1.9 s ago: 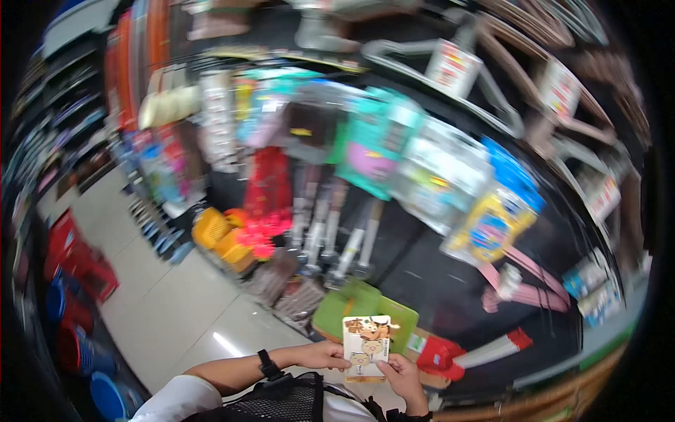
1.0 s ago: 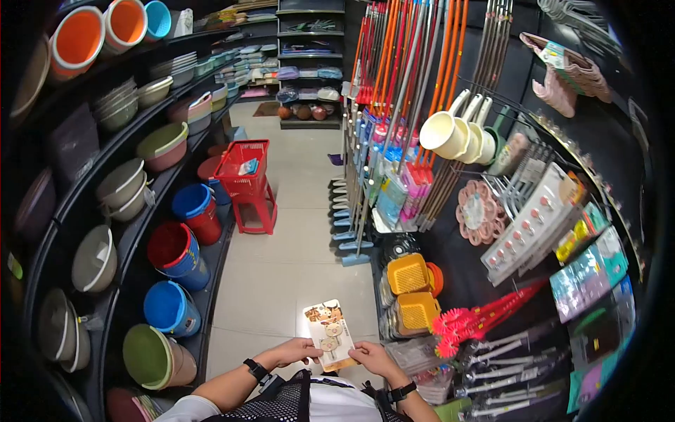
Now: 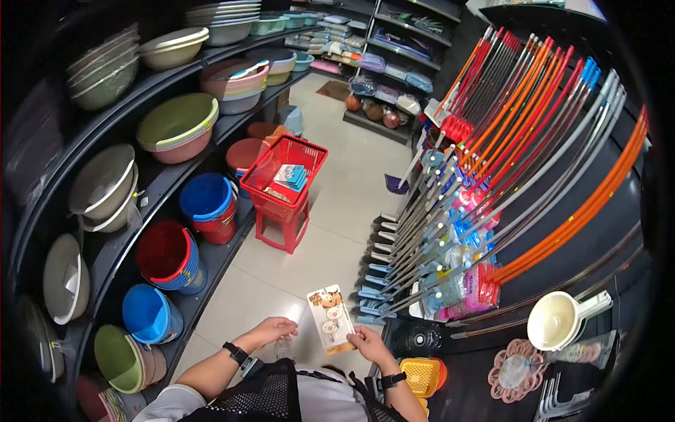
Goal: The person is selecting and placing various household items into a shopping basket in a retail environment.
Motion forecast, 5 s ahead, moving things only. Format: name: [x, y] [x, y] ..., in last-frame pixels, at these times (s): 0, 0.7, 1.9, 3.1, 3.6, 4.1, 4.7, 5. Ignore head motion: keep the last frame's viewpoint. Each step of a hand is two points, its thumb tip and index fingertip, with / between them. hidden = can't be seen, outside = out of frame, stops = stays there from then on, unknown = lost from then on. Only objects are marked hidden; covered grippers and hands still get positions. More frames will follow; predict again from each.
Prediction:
cream cartoon hook pack: [332, 319] [311, 190] [268, 174] [269, 176] [269, 176] [269, 176] hidden hidden
blue and white suction hook pack: [290, 176] [290, 176] [290, 176] [289, 165] [289, 160] [314, 228] [353, 372] outside
left hand: [294, 329]/[297, 330] [270, 238]/[271, 240] [251, 187]/[251, 191] [274, 173]/[272, 176] [286, 134]/[290, 138] [320, 194]/[324, 196] [368, 382]/[371, 382] outside
right hand: [349, 336]/[348, 335] [325, 184]/[326, 188] [278, 163]/[277, 163] [291, 146]/[291, 148] [313, 134]/[309, 136] [340, 215]/[340, 220] [372, 414]/[370, 411] outside

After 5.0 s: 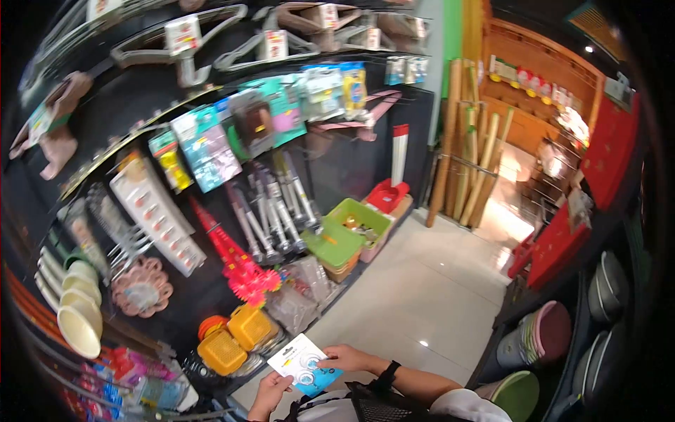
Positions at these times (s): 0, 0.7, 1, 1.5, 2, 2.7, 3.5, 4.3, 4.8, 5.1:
blue and white suction hook pack: [306, 366] [373, 258] [398, 222] [406, 182] [402, 124] [406, 67] [399, 59] [384, 61] stops
left hand: [290, 378]/[291, 374] [355, 265]/[357, 264] [384, 230]/[385, 228] [397, 188]/[396, 189] [394, 127]/[393, 128] [399, 67]/[397, 66] [395, 58]/[394, 58] [383, 63]/[377, 61] [406, 129]/[403, 129] [405, 228]/[402, 233]
right hand: [319, 366]/[318, 362] [384, 260]/[386, 265] [409, 224]/[411, 230] [416, 182]/[412, 186] [413, 126]/[410, 129] [415, 68]/[412, 66] [408, 59]/[404, 59] [395, 62]/[392, 61] [413, 82]/[409, 83] [423, 140]/[423, 144]

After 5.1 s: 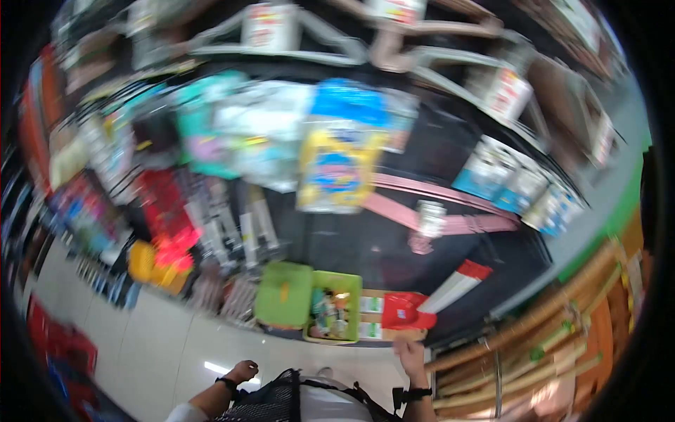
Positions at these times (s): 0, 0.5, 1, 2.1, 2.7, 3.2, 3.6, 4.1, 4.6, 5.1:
blue and white suction hook pack: hidden [52, 321] [52, 321] [52, 321] [52, 321] [52, 321] [49, 320] [37, 314] hidden [38, 307]
left hand: [259, 370]/[259, 367] outside/[206, 420] [164, 414]/[166, 412] [68, 363]/[70, 363] [46, 347]/[48, 347] unknown
right hand: [401, 340]/[395, 345] [303, 399]/[301, 397] [199, 343]/[205, 347] [80, 299]/[83, 301] [27, 293]/[30, 296] unknown

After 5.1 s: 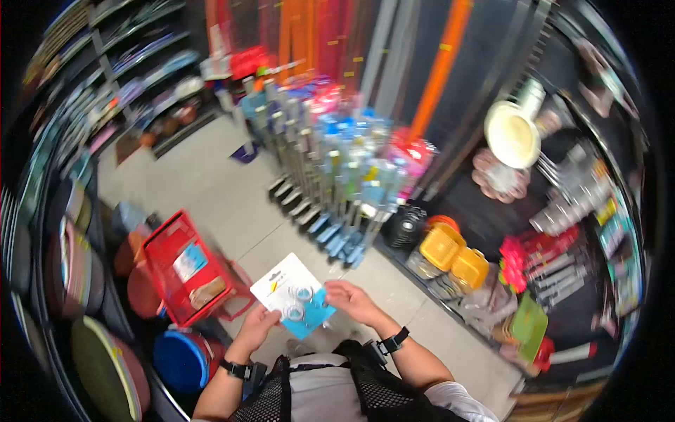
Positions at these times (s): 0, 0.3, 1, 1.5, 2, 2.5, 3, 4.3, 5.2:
blue and white suction hook pack: [294, 296] [386, 312] [509, 334] [542, 337] [562, 344] [580, 341] [609, 326] [627, 306] [627, 305]
left hand: [279, 315]/[283, 307] [392, 326]/[392, 322] [525, 330]/[520, 332] [550, 329]/[547, 330] [568, 337]/[565, 339] [583, 337]/[581, 338] [610, 322]/[609, 322] [625, 304]/[625, 303] [580, 343]/[579, 340]
right hand: [329, 300]/[327, 286] [427, 317]/[422, 312] [527, 343]/[522, 341] [560, 342]/[555, 342] [573, 350]/[569, 349] [587, 347]/[584, 346] [610, 332]/[610, 330] [625, 312]/[625, 309] [610, 334]/[609, 332]

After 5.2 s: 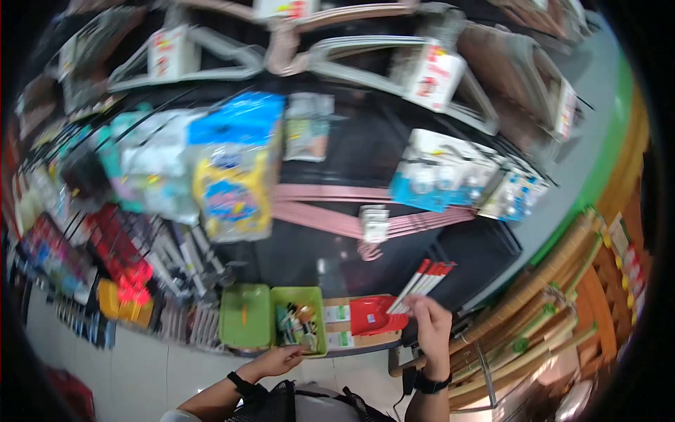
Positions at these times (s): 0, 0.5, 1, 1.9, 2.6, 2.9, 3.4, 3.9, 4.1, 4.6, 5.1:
left hand: [300, 361]/[302, 351] outside outside [99, 417]/[101, 416] unknown
right hand: [416, 303]/[409, 296] [297, 413]/[289, 405] [187, 384]/[190, 389] [76, 343]/[81, 344] [48, 338]/[51, 338] unknown

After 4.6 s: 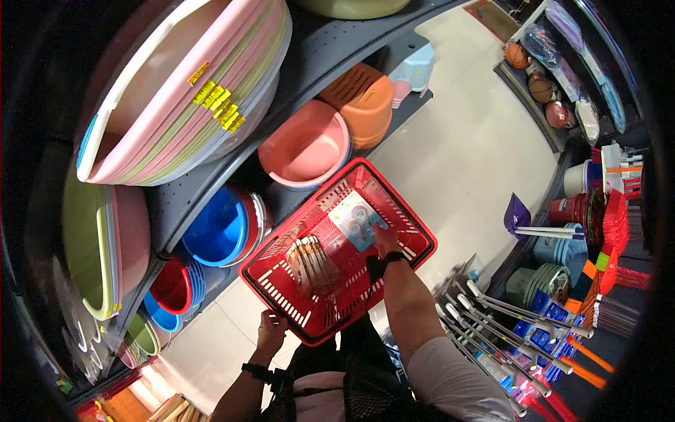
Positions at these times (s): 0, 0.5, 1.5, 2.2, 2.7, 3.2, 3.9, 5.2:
blue and white suction hook pack: [359, 220] [359, 242] [317, 404] outside outside outside outside outside
left hand: [285, 321]/[276, 313] [286, 335]/[276, 324] outside outside outside outside outside unknown
right hand: [373, 224]/[375, 226] [375, 263]/[378, 261] outside outside outside outside outside unknown

